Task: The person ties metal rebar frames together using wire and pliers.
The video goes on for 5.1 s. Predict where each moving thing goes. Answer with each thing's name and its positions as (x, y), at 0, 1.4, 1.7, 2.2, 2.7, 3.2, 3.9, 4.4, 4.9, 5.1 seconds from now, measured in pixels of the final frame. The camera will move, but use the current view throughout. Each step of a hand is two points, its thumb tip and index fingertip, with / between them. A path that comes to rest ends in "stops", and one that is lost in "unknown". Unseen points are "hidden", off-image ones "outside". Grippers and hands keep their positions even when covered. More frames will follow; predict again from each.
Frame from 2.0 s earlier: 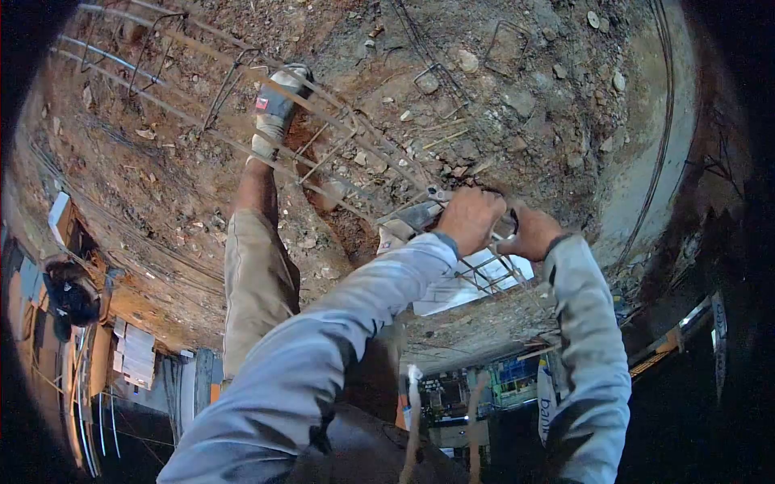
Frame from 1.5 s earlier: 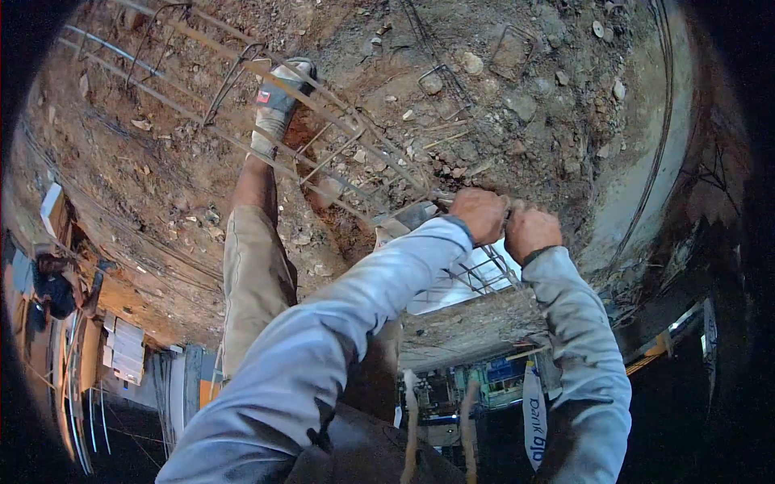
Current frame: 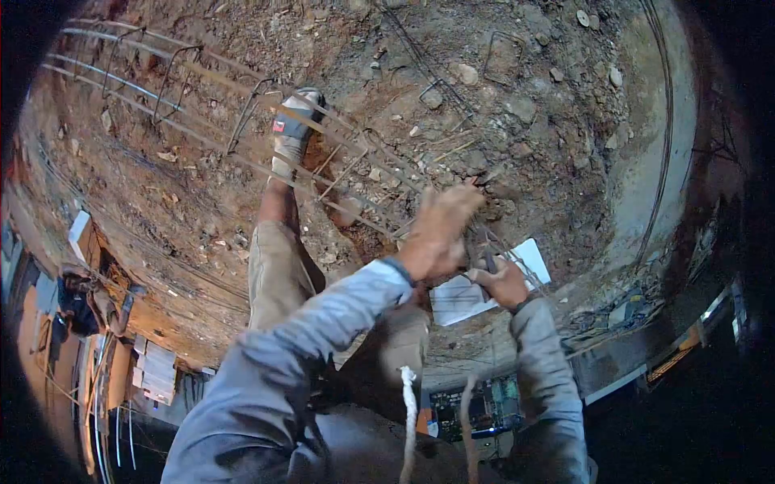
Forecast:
metal tying pliers: (487, 252) (421, 236) (430, 230) stops
thin tie wire: hidden hidden (383, 245) (372, 169) (342, 189) (342, 176) (353, 166) (355, 163) (364, 171) (377, 156)
left hand: (463, 248)/(480, 208) (386, 231)/(377, 243) (391, 216)/(384, 231) (390, 159)/(377, 148) (395, 162)/(385, 152) (337, 159)/(336, 166) (348, 157)/(350, 157) (353, 150)/(356, 154) (356, 142)/(362, 153) (358, 150)/(360, 161)
right hand: (472, 273)/(480, 269) (394, 256)/(419, 257) (363, 282)/(389, 255) (368, 199)/(361, 182) (359, 169)/(347, 164) (361, 174)/(358, 175) (361, 172)/(357, 170) (359, 170)/(358, 169) (374, 188)/(377, 187) (385, 173)/(387, 170)

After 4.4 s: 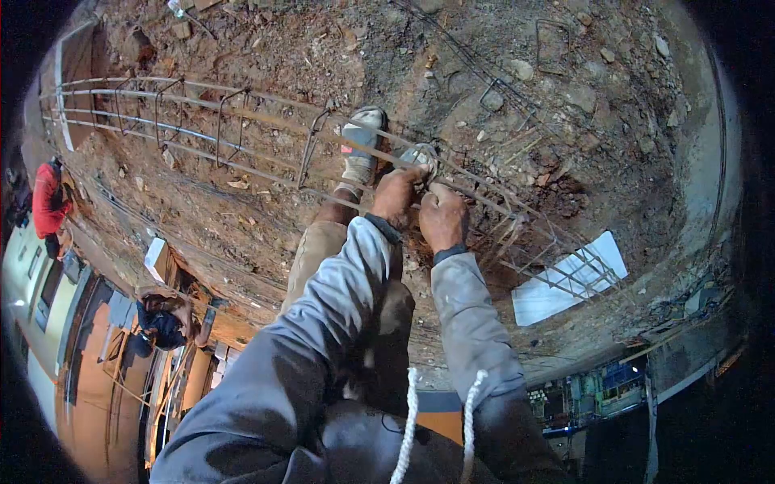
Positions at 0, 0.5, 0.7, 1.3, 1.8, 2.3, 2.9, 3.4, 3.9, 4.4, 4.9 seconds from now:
metal tying pliers: (504, 240) (504, 240) (504, 240) (504, 240) (504, 240) (498, 240) (512, 265) (476, 187) (473, 172) (479, 157) (505, 171)
thin tie wire: (426, 184) (435, 193) (446, 176) (438, 151) (438, 172) hidden hidden hidden hidden hidden hidden
left hand: (422, 171)/(426, 174) (424, 163)/(432, 173) (428, 170)/(430, 180) (421, 163)/(432, 166) (434, 176)/(434, 173) (432, 170)/(431, 169) (423, 183)/(422, 163) (418, 177)/(420, 163) (415, 174)/(417, 163) (426, 181)/(431, 151) (480, 176)/(479, 150)
right hand: (430, 192)/(429, 190) (447, 210)/(450, 208) (456, 197)/(457, 193) (454, 135)/(448, 128) (444, 180)/(453, 177) (485, 246)/(514, 242) (509, 282)/(506, 267) (527, 206)/(494, 170) (513, 182)/(475, 153) (520, 140)/(523, 132) (513, 208)/(537, 179)

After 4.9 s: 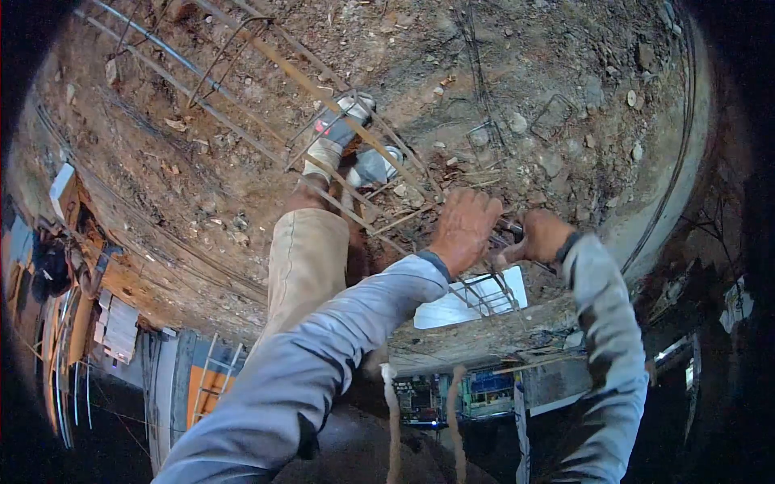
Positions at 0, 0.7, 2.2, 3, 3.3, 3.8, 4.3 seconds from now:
metal tying pliers: (504, 229) (506, 219) (505, 208) (513, 229) (508, 215) (502, 224) (510, 220)
left hand: (483, 226)/(493, 205) (483, 219)/(495, 198) (486, 217)/(494, 191) (491, 233)/(509, 196) (492, 222)/(497, 207) (486, 225)/(491, 206) (498, 216)/(503, 201)
right hand: (506, 265)/(524, 243) (533, 223)/(534, 212) (536, 204)/(530, 187) (513, 257)/(527, 259) (527, 236)/(537, 212) (518, 242)/(531, 231) (527, 232)/(543, 206)

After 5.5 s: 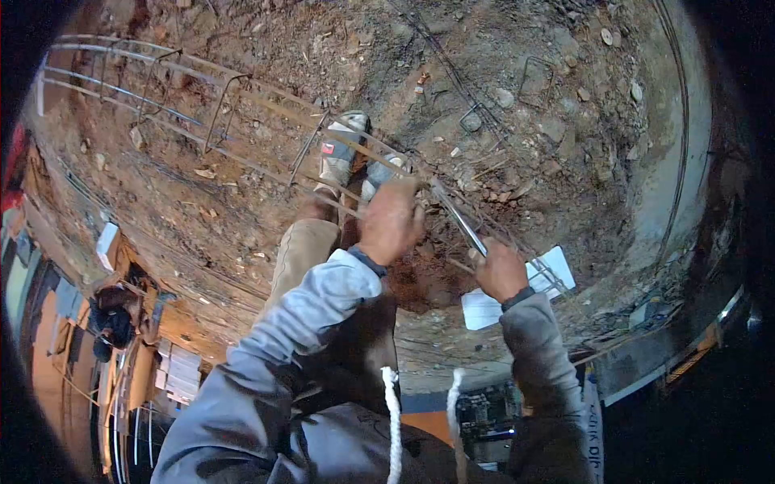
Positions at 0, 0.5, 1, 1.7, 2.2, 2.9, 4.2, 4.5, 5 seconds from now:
metal tying pliers: (460, 220) (467, 218) (454, 231) (436, 241) (427, 235) (409, 222) (402, 220) (420, 274) (349, 208)
long rebar cage: (345, 169) (345, 169) (345, 169) (345, 169) (345, 169) (345, 169) (337, 165) (334, 177) (263, 137)
left hand: (432, 208)/(430, 191) (442, 208)/(446, 214) (413, 176)/(412, 181) (380, 183)/(366, 183) (383, 232)/(379, 215) (372, 232)/(365, 219) (373, 224)/(370, 209) (361, 232)/(359, 218) (249, 165)/(249, 154)
right hand: (473, 251)/(483, 255) (486, 254)/(492, 246) (461, 271)/(462, 251) (435, 254)/(421, 259) (442, 244)/(430, 244) (426, 238)/(406, 245) (414, 242)/(398, 253) (412, 301)/(412, 295) (359, 233)/(368, 217)

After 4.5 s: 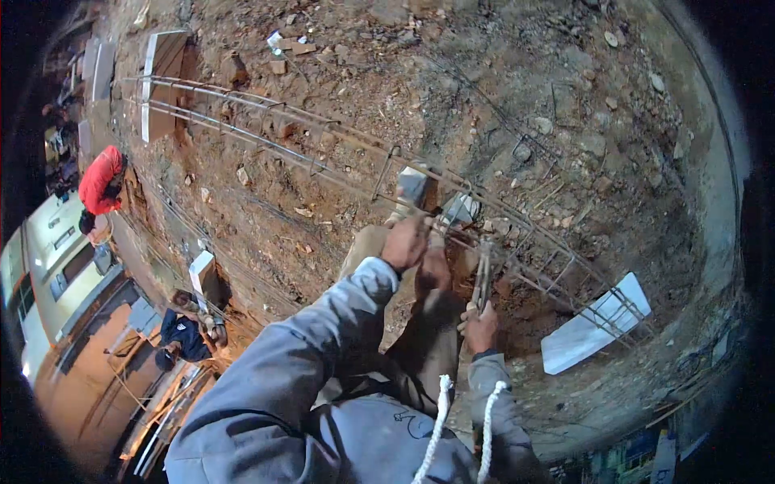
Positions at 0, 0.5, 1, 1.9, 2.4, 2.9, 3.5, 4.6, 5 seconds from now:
metal tying pliers: (482, 278) (419, 215) (420, 203) stops
long rebar cage: (406, 194) (356, 172) (335, 162) (340, 126) stops
thin tie wire: hidden hidden hidden (292, 196) (243, 286) (273, 190) (320, 181) (301, 180) (304, 179)
left hand: (424, 225)/(423, 217) (341, 185)/(342, 178) (342, 192)/(345, 184) (276, 165)/(302, 190) (238, 272)/(247, 278) (261, 178)/(280, 179) (291, 171)/(297, 163) (285, 188)/(292, 183) (296, 182)/(301, 167)
right hand: (472, 296)/(474, 297) (423, 226)/(430, 215) (406, 223)/(420, 219) (271, 222)/(301, 208) (242, 297)/(242, 296) (269, 206)/(282, 199) (337, 200)/(347, 192) (309, 183)/(312, 180) (310, 181)/(312, 180)

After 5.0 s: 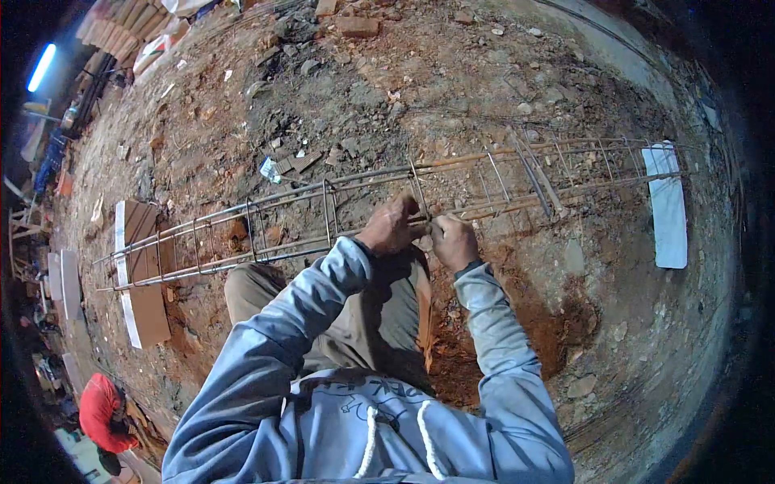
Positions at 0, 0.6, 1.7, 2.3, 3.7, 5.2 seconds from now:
metal tying pliers: (540, 179) (540, 179) (540, 179) (540, 179) (466, 205) (464, 261)
thin tie wire: (430, 225) (431, 223) (431, 238) (419, 202) hidden hidden
left hand: (428, 226)/(420, 209) (418, 224)/(416, 223) (418, 232)/(423, 212) (413, 217)/(412, 203) (432, 217)/(426, 224) (439, 281)/(436, 263)
right hand: (436, 226)/(437, 226) (431, 223)/(436, 226) (437, 255)/(438, 249) (434, 197)/(434, 193) (493, 219)/(479, 200) (463, 275)/(473, 275)

